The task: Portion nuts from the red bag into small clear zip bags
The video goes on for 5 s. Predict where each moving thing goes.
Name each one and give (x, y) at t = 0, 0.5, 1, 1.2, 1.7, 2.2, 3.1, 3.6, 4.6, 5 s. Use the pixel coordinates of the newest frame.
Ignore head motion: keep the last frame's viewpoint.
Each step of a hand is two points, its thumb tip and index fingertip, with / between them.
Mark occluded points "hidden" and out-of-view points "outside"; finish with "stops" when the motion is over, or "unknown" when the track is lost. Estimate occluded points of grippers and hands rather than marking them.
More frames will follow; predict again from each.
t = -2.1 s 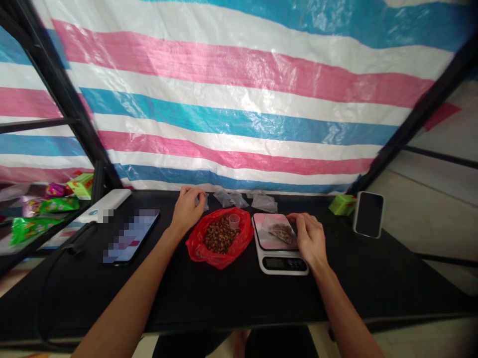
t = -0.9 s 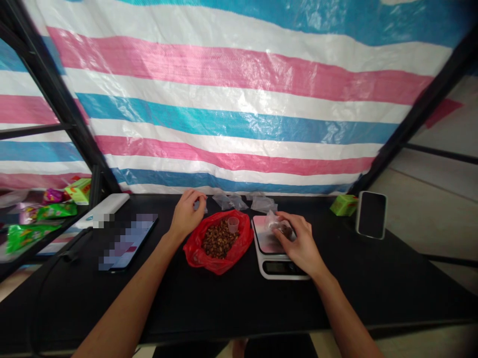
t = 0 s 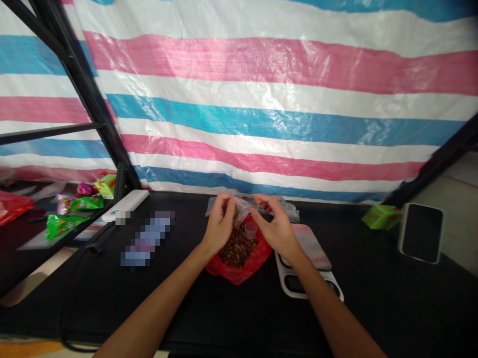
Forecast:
small clear zip bag of nuts: (240, 211) (243, 214) (246, 217) (247, 217) (248, 220) (247, 224) (198, 210) (196, 211) (193, 215) (193, 215)
small clear zip bag: (211, 206) (211, 206) (211, 206) (211, 206) (211, 206) (211, 206) (211, 206) (217, 200) (246, 213) (222, 210)
left hand: (233, 200)/(235, 203) (235, 202)/(238, 206) (241, 206)/(243, 208) (248, 211)/(247, 211) (249, 213)/(250, 215) (245, 214)/(246, 217) (197, 204)/(197, 195) (218, 203)/(222, 203) (241, 211)/(245, 196) (229, 191)/(230, 196)
right hand: (253, 209)/(253, 198) (253, 209)/(252, 214) (254, 209)/(254, 214) (255, 208)/(252, 211) (254, 210)/(251, 214) (250, 214)/(249, 219) (253, 215)/(251, 218) (254, 220)/(251, 221) (252, 218)/(247, 210) (250, 226)/(248, 217)

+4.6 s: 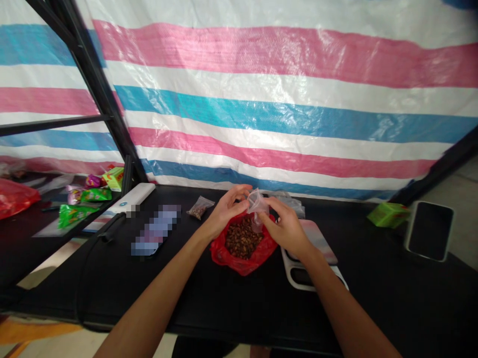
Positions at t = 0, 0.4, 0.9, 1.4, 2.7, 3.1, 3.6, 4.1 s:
small clear zip bag: (256, 206) (231, 203) (224, 217) (232, 213) (230, 205) (228, 197) (241, 212) (241, 213)
small clear plastic scoop cup: (257, 224) (257, 224) (252, 224) (253, 224) (253, 227) (250, 221) (251, 211) (248, 214)
left hand: (251, 204)/(253, 190) (238, 185)/(238, 190) (237, 222)/(226, 225) (248, 218)/(242, 222) (241, 206)/(236, 206) (239, 200)/(235, 193) (252, 218)/(253, 209) (252, 218)/(252, 209)
right hand: (260, 212)/(255, 204) (257, 220)/(255, 211) (259, 230)/(243, 220) (256, 229)/(250, 222) (253, 231)/(246, 222) (256, 226)/(249, 215) (256, 215)/(245, 208) (256, 217)/(240, 209)

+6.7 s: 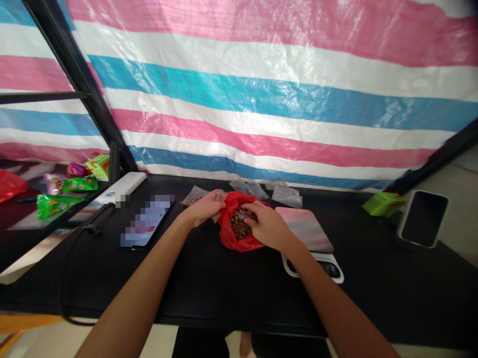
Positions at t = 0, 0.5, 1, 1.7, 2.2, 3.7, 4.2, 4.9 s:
small clear zip bag: (220, 200) (218, 185) (238, 206) (239, 204) (221, 198) (216, 182) (239, 203) (239, 203)
small clear plastic scoop cup: (244, 215) (247, 197) (246, 203) (250, 199) (246, 218) (250, 207) (252, 200) (250, 200)
left hand: (229, 208)/(230, 203) (223, 188)/(224, 181) (242, 209)/(248, 201) (248, 206)/(248, 203) (234, 199)/(223, 202) (227, 185)/(220, 179) (247, 209)/(248, 200) (245, 206)/(243, 202)
right hand: (247, 218)/(239, 210) (251, 200)/(244, 190) (250, 206)/(242, 197) (256, 200)/(250, 192) (253, 219)/(244, 216) (255, 214)/(249, 205) (255, 205)/(249, 195) (257, 205)/(251, 197)

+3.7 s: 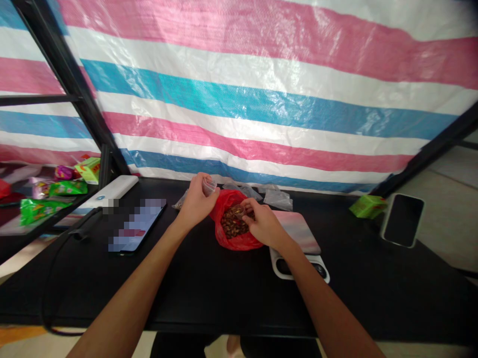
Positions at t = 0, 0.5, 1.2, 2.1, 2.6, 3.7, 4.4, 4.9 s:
small clear zip bag: (208, 186) (231, 206) (231, 206) (221, 206) (219, 206) (219, 201) (232, 209) (234, 212)
left hand: (219, 189)/(212, 183) (238, 213)/(239, 204) (237, 210)/(235, 206) (228, 214)/(225, 206) (228, 210)/(227, 205) (227, 203)/(219, 192) (236, 214)/(236, 203) (246, 216)/(243, 204)
right hand: (247, 218)/(241, 208) (246, 208)/(240, 199) (249, 209)/(242, 201) (245, 218)/(239, 210) (242, 221)/(241, 214) (244, 222)/(231, 213) (243, 213)/(233, 202) (242, 209)/(239, 202)

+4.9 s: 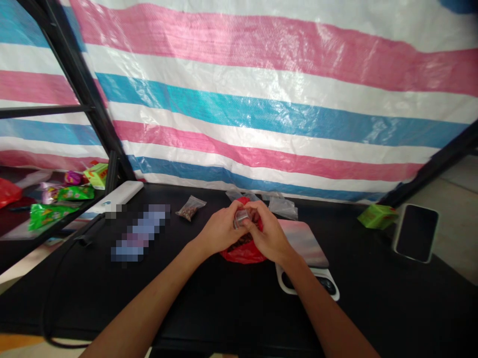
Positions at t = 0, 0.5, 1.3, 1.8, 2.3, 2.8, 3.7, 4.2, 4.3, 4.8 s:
small clear zip bag: (238, 221) (226, 211) (214, 226) (211, 218) (213, 224) (216, 223) (233, 211) (232, 211) (232, 210) (225, 205)
small clear plastic scoop cup: (242, 216) (253, 213) (257, 214) (249, 224) (245, 224) (241, 227) (242, 210) (246, 208) (247, 208) (244, 214)
red plastic bag of nuts: (243, 240) (243, 240) (248, 227) (243, 225) (240, 227) (240, 229) stops
left hand: (250, 225)/(247, 212) (241, 212)/(234, 212) (225, 229)/(227, 216) (222, 215)/(220, 206) (223, 218)/(224, 212) (226, 218)/(227, 212) (239, 217)/(240, 208) (240, 215)/(239, 208) (241, 215)/(239, 207) (236, 204)/(232, 194)
right hand: (246, 218)/(243, 211) (258, 216)/(249, 208) (264, 216)/(253, 208) (255, 226)/(247, 219) (250, 230)/(242, 223) (244, 232)/(236, 223) (245, 216)/(242, 207) (250, 213)/(245, 206) (250, 213)/(246, 205) (249, 218)/(245, 207)

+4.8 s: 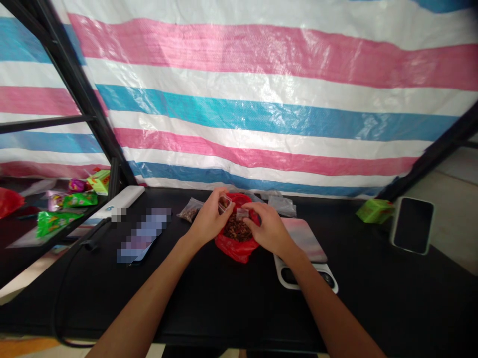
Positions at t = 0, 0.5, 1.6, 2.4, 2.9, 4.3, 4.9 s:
small clear zip bag: (223, 205) (234, 213) (252, 200) (301, 238) (301, 238) (250, 211) (249, 210)
small clear plastic scoop cup: (242, 214) hidden (245, 226) stops
left hand: (234, 204)/(230, 194) (244, 219)/(242, 198) unknown
right hand: (247, 217)/(243, 206) (248, 214)/(240, 217) (251, 208)/(251, 191) (330, 224)/(326, 214) (332, 226)/(319, 218) (251, 215)/(239, 197) (249, 215)/(238, 197)

